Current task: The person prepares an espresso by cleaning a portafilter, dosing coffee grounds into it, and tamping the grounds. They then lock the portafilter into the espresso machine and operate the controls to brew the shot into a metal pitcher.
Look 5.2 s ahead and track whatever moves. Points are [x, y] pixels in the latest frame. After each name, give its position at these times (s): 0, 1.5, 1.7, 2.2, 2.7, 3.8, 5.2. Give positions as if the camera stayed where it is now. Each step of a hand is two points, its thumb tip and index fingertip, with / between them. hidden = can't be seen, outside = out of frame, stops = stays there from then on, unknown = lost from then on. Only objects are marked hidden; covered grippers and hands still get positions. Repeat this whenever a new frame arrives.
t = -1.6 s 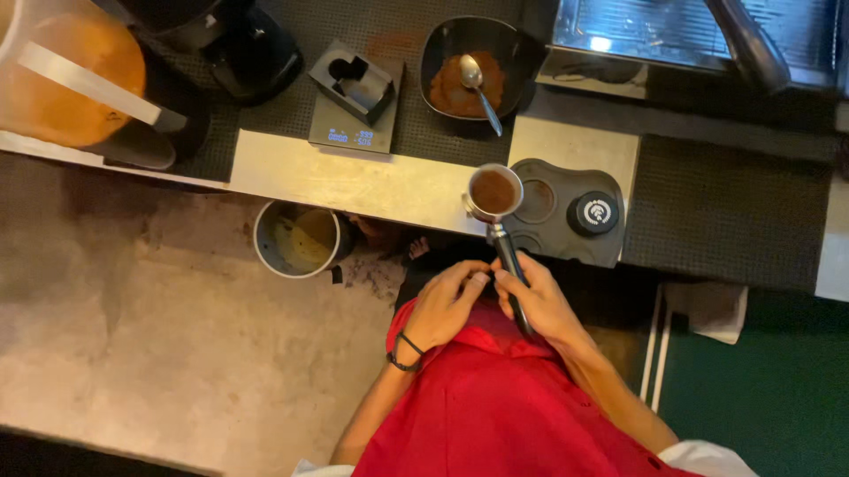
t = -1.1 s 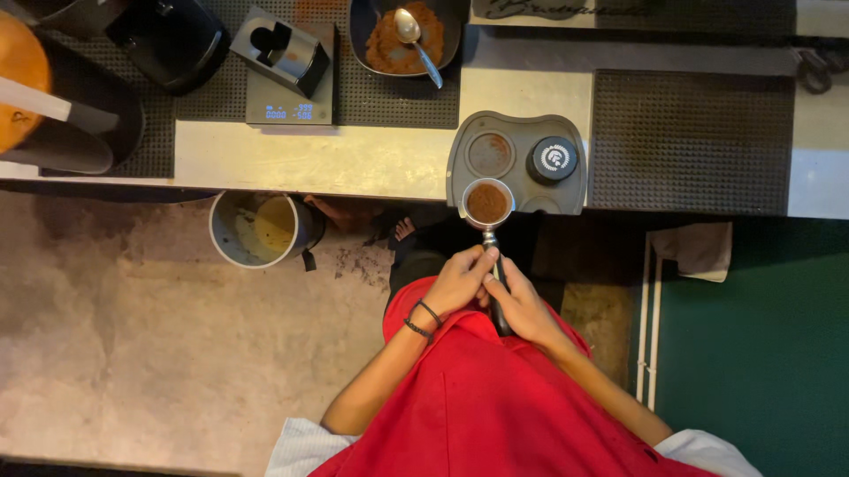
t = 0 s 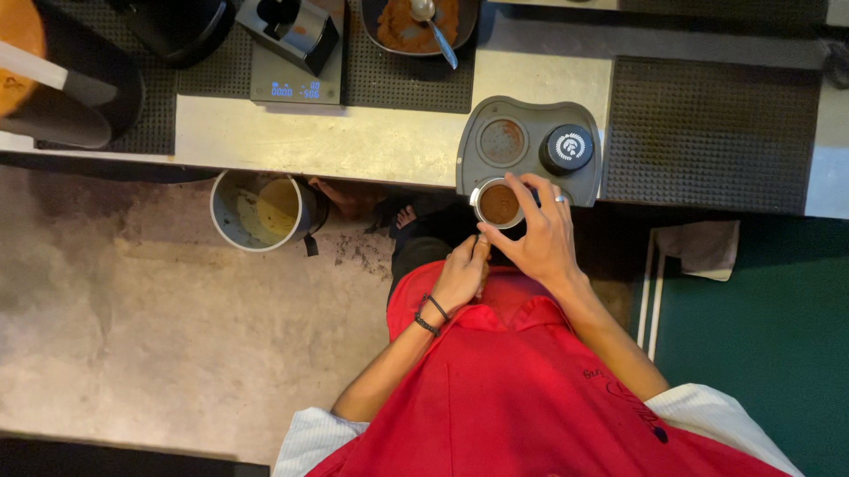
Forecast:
black-handled steel portafilter: [484, 235] [483, 230] [483, 230] [483, 231] [486, 232] [483, 227] [174, 31]
silver dosing ring: [500, 203] [504, 128] stops
round black coffee distributor with white logo: [568, 148] [529, 187] [508, 202] [505, 202] [507, 206] [518, 188] [573, 145]
left hand: [484, 239]/[492, 262] [481, 240]/[488, 256] [482, 240]/[489, 256] [482, 239]/[490, 256] [484, 242]/[490, 258] [481, 240]/[490, 255] [217, 108]/[196, 93]
right hand: [483, 227]/[508, 177] [508, 216]/[509, 160] [497, 229]/[488, 178] [492, 228]/[484, 182] [507, 238]/[496, 183] [509, 211]/[501, 172] [200, 77]/[203, 77]

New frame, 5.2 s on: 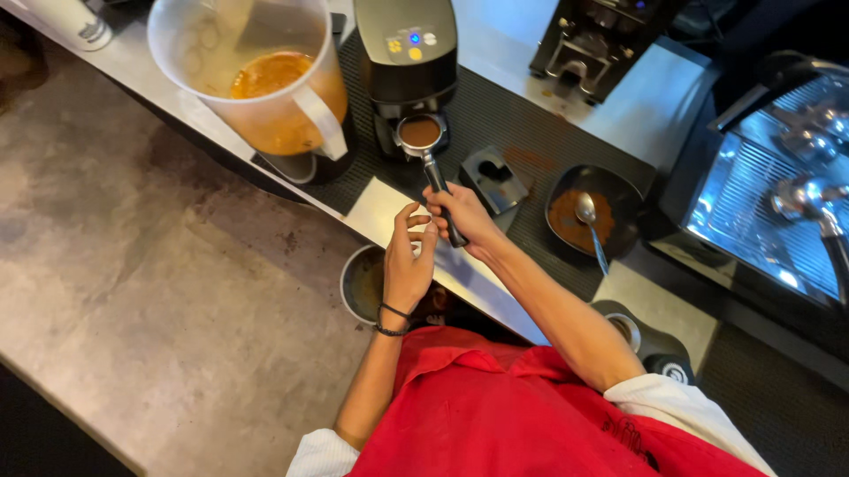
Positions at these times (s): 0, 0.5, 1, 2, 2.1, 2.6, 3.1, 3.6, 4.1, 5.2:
black-handled steel portafilter: [430, 162] [421, 146] [422, 143] [517, 278] [507, 243] [681, 358] [791, 419] [767, 431] [750, 416] [730, 400]
left hand: [433, 227]/[419, 205] [410, 203]/[400, 183] [408, 193]/[408, 182] [554, 250]/[534, 226] [587, 305]/[570, 275] [703, 300]/[684, 283] [754, 376]/[751, 378] [746, 339]/[732, 361] [795, 393]/[811, 370] [763, 376]/[742, 329]
right hand: [426, 195]/[426, 195] [402, 140]/[404, 144] [400, 139]/[403, 144] [500, 289]/[504, 299] [528, 314]/[542, 335] [660, 383]/[653, 380] [754, 431]/[737, 418] [736, 450]/[723, 444] [720, 428]/[706, 427] [702, 419]/[686, 410]

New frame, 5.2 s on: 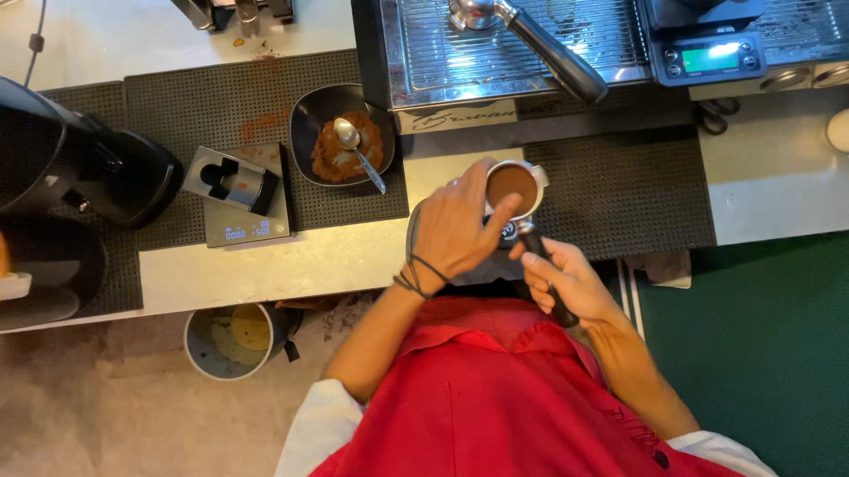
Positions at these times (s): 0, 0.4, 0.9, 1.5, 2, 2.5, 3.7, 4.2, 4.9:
black-handled steel portafilter: [527, 231] [556, 222] [650, 242] outside outside outside outside stops
black scale with green display: [703, 33] [703, 33] [703, 33] [703, 33] [703, 33] [703, 33] [703, 33] [703, 33] [699, 12]
left hand: [517, 202]/[493, 165] [516, 197]/[522, 205] [642, 162]/[632, 179] outside [841, 86]/[817, 84] outside outside outside [684, 88]/[673, 40]
right hand: [525, 257]/[514, 257] [545, 251]/[533, 247] [645, 269]/[628, 265] outside outside outside outside outside [700, 90]/[751, 39]

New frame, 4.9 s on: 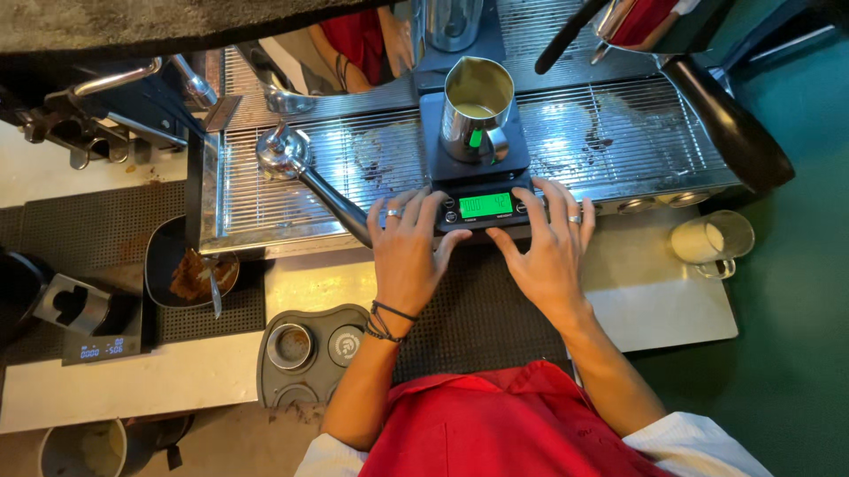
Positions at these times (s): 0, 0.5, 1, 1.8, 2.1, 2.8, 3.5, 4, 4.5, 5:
black-handled steel portafilter: [310, 179] [310, 179] [310, 179] [309, 176] [317, 171] [311, 327] [243, 370] [82, 310] [106, 310] [108, 307]
silver dosing ring: [291, 346] [291, 346] [291, 346] [291, 346] [283, 352] [262, 370] [127, 375] [19, 291] [48, 294] [46, 296]
black scale with green display: [478, 166] [547, 157] [552, 159] [559, 153] [559, 153] [559, 153] hidden hidden hidden hidden
small steel pitcher: [476, 110] [554, 102] [557, 107] [592, 98] [592, 98] [592, 98] hidden hidden hidden hidden
left hand: [467, 231]/[442, 195] [537, 223]/[517, 186] [546, 226]/[521, 188] [317, 257]/[309, 256] [262, 299]/[239, 284] [270, 398]/[273, 352] [170, 392]/[137, 344] [89, 394]/[70, 389] [117, 382]/[111, 366] [132, 377]/[115, 352]
right hand: [488, 231]/[517, 191] [557, 222]/[589, 184] [567, 219]/[596, 184] [332, 216]/[342, 180] [328, 200]/[335, 176] [327, 347]/[318, 342] [259, 376]/[251, 382] [97, 317]/[102, 327] [117, 314]/[124, 325] [163, 307]/[161, 326]

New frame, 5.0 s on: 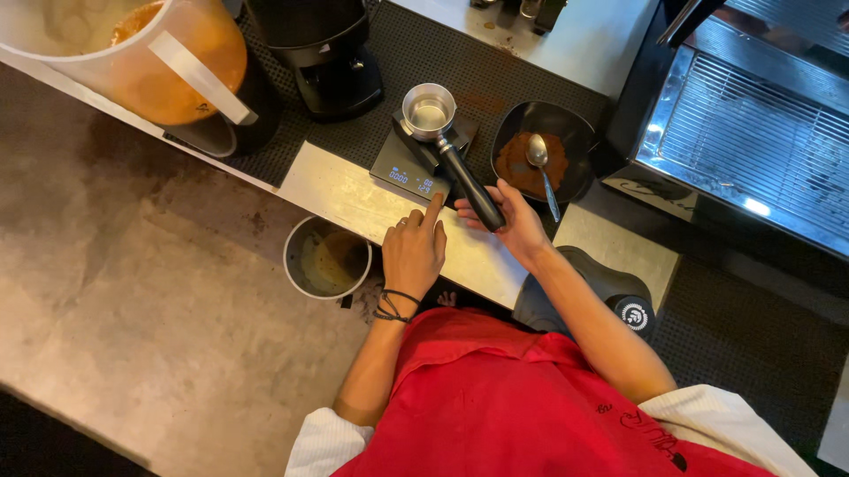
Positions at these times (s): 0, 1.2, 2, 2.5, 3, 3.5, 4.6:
black-handled steel portafilter: [447, 148] [446, 149] [492, 64] [500, 30] [507, 27] [510, 36] [510, 36]
silver dosing ring: [428, 109] [428, 109] [493, 13] outside outside hidden outside
left hand: [438, 224]/[440, 194] [433, 208]/[426, 179] [463, 176]/[457, 153] [474, 166]/[465, 141] [481, 175]/[473, 150] [511, 188]/[535, 197] [691, 313]/[684, 290]
right hand: [501, 180]/[468, 192] [468, 173]/[461, 164] [502, 102]/[485, 102] [492, 48]/[481, 60] [494, 39]/[493, 44] [576, 171]/[598, 132] [686, 358]/[684, 353]

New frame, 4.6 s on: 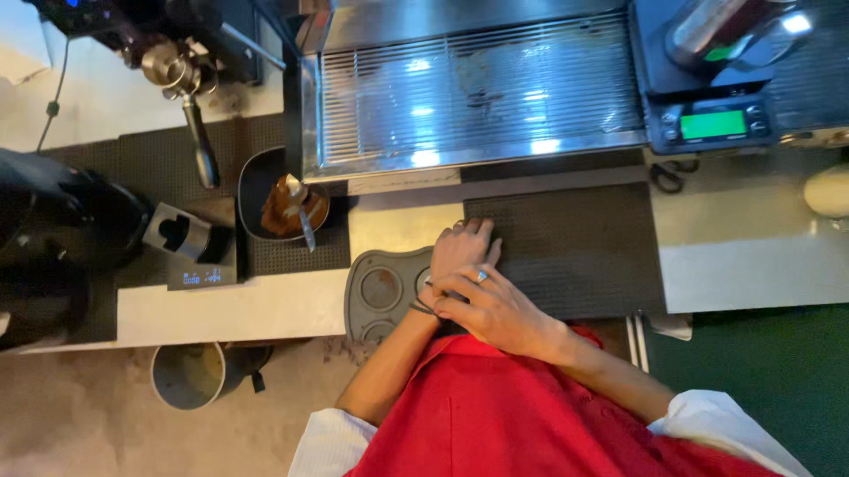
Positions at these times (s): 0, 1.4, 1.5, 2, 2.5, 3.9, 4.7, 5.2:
left hand: [500, 244]/[489, 226] [519, 187]/[527, 188] [522, 188]/[531, 189] [512, 192]/[524, 199] [522, 206]/[561, 178] [573, 235]/[576, 206] [569, 233]/[567, 216] [570, 232]/[568, 215]
right hand: [441, 313]/[442, 308] [508, 287]/[507, 281] [510, 289]/[510, 286] [540, 269]/[553, 229] [565, 241]/[572, 205] [581, 222]/[587, 202] stops

